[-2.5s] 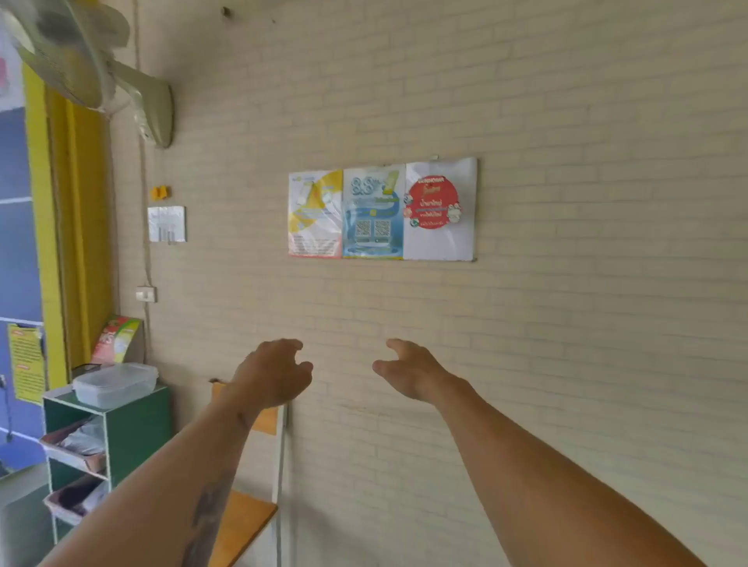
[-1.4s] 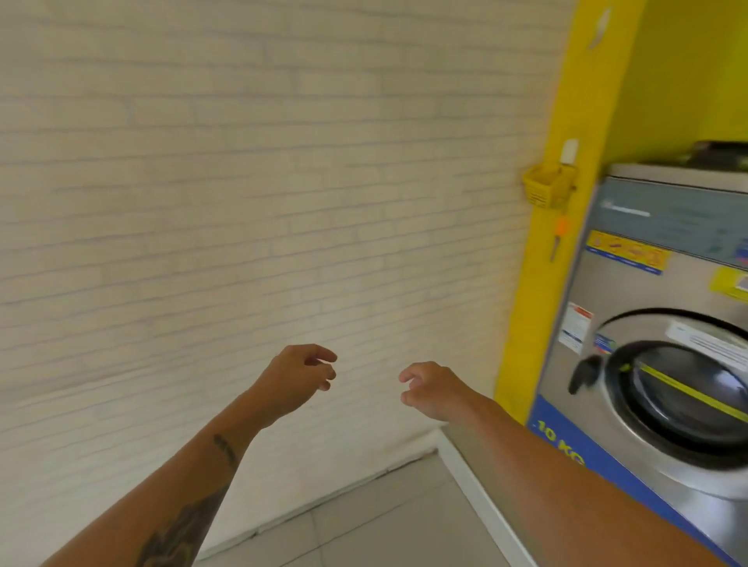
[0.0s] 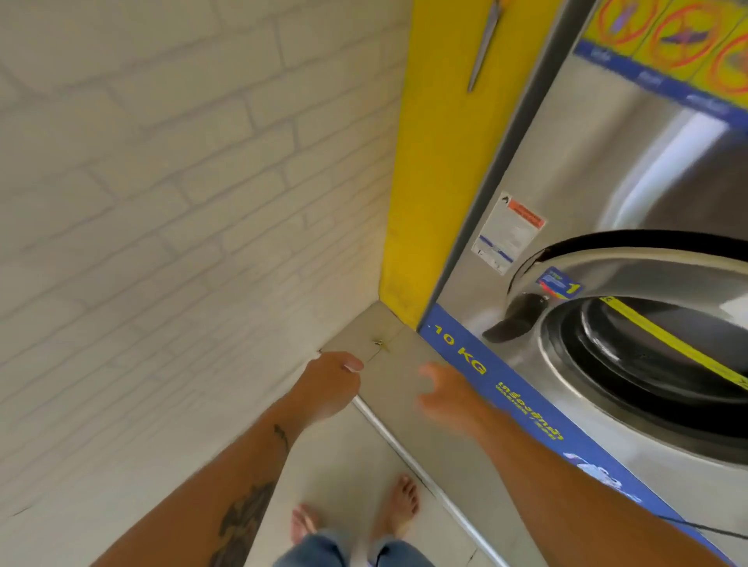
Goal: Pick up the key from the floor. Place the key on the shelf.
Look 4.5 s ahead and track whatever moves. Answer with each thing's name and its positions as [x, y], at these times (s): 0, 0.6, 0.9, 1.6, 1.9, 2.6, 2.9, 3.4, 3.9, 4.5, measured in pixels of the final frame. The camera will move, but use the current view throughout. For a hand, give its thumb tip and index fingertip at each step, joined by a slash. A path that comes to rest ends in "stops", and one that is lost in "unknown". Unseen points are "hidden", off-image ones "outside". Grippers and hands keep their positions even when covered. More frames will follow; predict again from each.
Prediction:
small bunch of metal keys: [381, 345] [381, 345] [381, 345] [374, 347] [365, 341] [273, 376] outside hidden hidden hidden
left hand: [351, 373]/[367, 364] [371, 351]/[378, 346] [378, 350]/[385, 335] [366, 349]/[373, 351] [356, 348]/[367, 346] [281, 386]/[289, 370] [178, 562]/[197, 522] unknown
right hand: [422, 398]/[422, 366] [397, 370]/[402, 354] [392, 365]/[401, 344] [394, 372]/[402, 347] [399, 365]/[406, 344] [355, 364]/[351, 327] [309, 453]/[294, 391] outside unknown

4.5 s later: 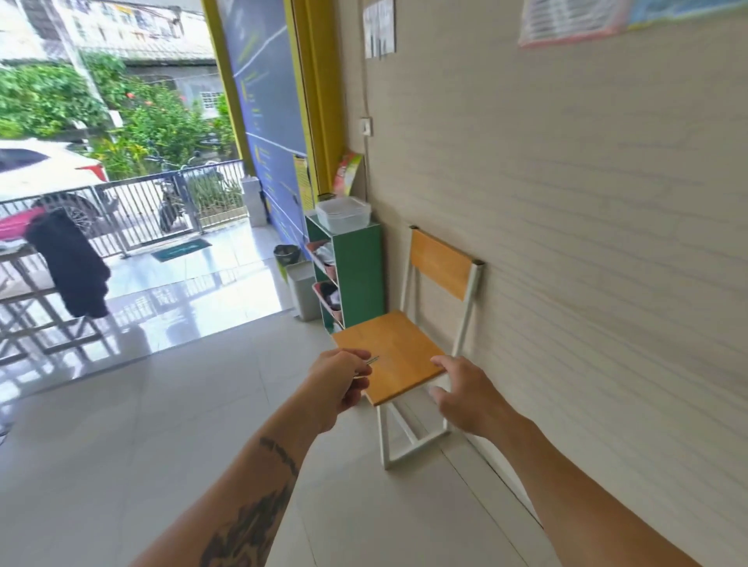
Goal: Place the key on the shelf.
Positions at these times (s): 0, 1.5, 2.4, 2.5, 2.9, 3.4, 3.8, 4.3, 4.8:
small bunch of metal keys: [366, 364] [263, 177] [292, 185] stops
left hand: [362, 373]/[372, 360] [269, 196]/[272, 191] [307, 206]/[310, 206] [311, 207]/[314, 207] [321, 210]/[323, 209] [313, 214]/[319, 212] [315, 216]/[322, 216] [315, 210]/[321, 211] [316, 210]/[321, 209]
right hand: [432, 387]/[432, 357] [304, 195]/[309, 189] [319, 202]/[326, 199] [319, 203]/[327, 200] [320, 203]/[328, 200] [318, 203]/[327, 201] [318, 203]/[327, 200] [317, 203]/[326, 201] [313, 208]/[326, 200]

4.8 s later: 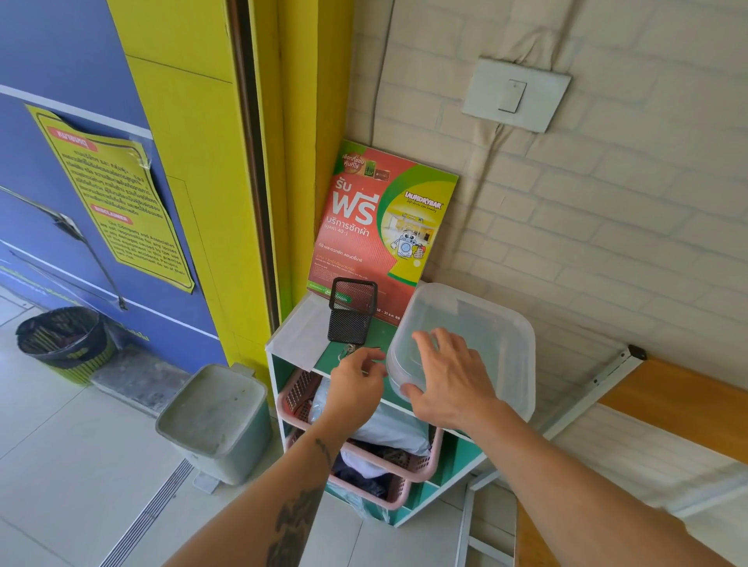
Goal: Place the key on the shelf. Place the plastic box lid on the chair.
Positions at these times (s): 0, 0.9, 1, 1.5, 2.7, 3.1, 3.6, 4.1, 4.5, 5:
clear plastic box lid: [464, 350] [462, 349] [463, 349] [465, 346] [460, 349] [464, 349] [468, 340] [577, 383] [690, 478] [650, 534]
left hand: [375, 366]/[385, 359] [382, 375]/[390, 358] [381, 374]/[389, 359] [378, 371]/[386, 358] [416, 329]/[408, 309] [421, 333]/[416, 313] [424, 329]/[417, 303] [547, 372]/[529, 333] [662, 477]/[653, 433] [625, 518]/[617, 482]
right hand: [402, 385]/[418, 338] [401, 385]/[421, 357] [402, 383]/[421, 357] [412, 361]/[427, 338] [492, 343]/[510, 320] [510, 357]/[527, 342] [518, 350]/[528, 331] [661, 415]/[684, 384] outside outside/[729, 536]

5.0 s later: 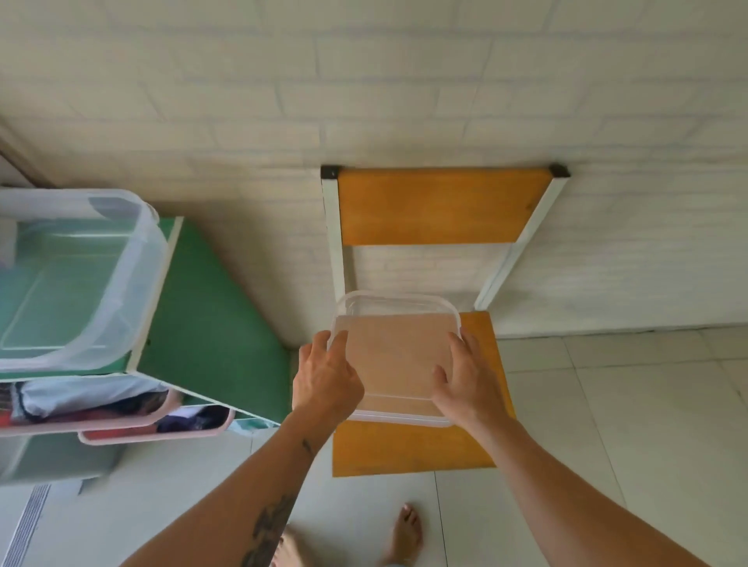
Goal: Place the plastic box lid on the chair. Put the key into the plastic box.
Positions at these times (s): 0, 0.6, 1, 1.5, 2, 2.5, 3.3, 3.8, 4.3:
clear plastic box lid: [395, 357] [406, 374] [403, 375] stops
left hand: [345, 362]/[343, 327] [370, 388]/[371, 359] [370, 389]/[370, 362] [362, 371]/[378, 359] [263, 346]/[291, 324] outside outside outside outside
right hand: [437, 363]/[453, 327] [432, 384]/[441, 356] [426, 386]/[435, 358] [423, 373]/[432, 345] [360, 317]/[362, 279] [144, 253]/[168, 202] [87, 284]/[105, 219] [117, 285]/[120, 221] [111, 296]/[122, 255]

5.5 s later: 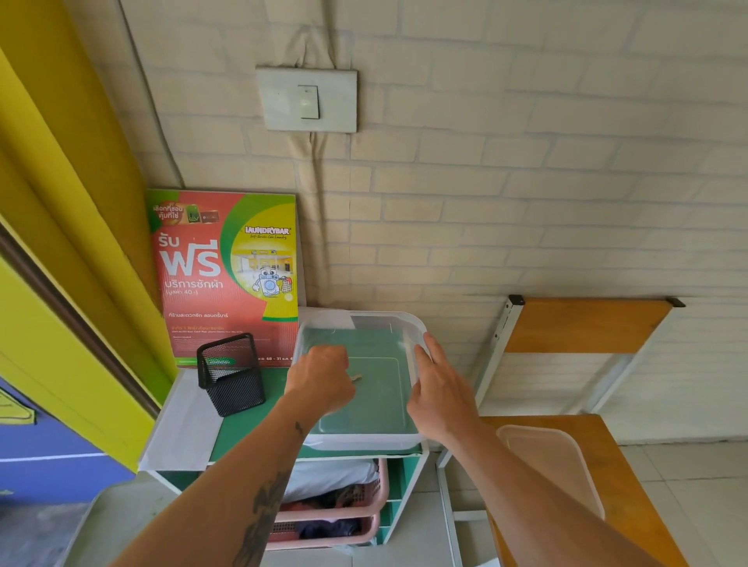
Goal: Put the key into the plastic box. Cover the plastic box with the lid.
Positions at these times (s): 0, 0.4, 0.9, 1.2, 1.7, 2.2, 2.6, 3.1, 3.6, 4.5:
clear plastic box lid: [549, 471] [549, 471] [549, 471] [549, 471] [549, 471] [549, 471] [549, 474] [551, 480] [605, 459] [554, 360]
left hand: [339, 372]/[348, 364] [307, 378]/[319, 360] [291, 390]/[305, 360] [351, 368]/[361, 348] [563, 430]/[560, 406] [548, 472]/[531, 444] [540, 493]/[515, 462] [538, 488]/[517, 459] [567, 462]/[572, 428] [515, 387]/[499, 344]
right hand: [419, 384]/[415, 345] [419, 383]/[416, 344] [416, 378]/[413, 339] [454, 372]/[452, 333] [636, 433]/[623, 403] [632, 494]/[615, 474] [601, 495]/[588, 479] [593, 497]/[590, 478] [665, 477]/[663, 452] [634, 377]/[626, 340]

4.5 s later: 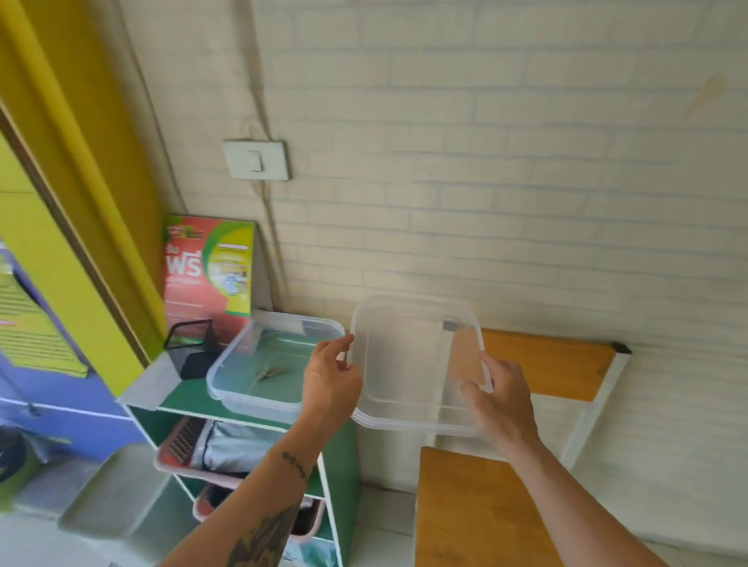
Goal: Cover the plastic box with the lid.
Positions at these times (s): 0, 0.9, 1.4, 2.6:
clear plastic box lid: [417, 364] [278, 354] [284, 356] [290, 360]
left hand: [348, 367]/[353, 337] [213, 355]/[226, 331] [225, 353]/[235, 332] [260, 348]/[260, 322]
right hand: [464, 379]/[476, 352] [295, 365]/[313, 356] [300, 366]/[318, 353] [295, 357]/[325, 330]

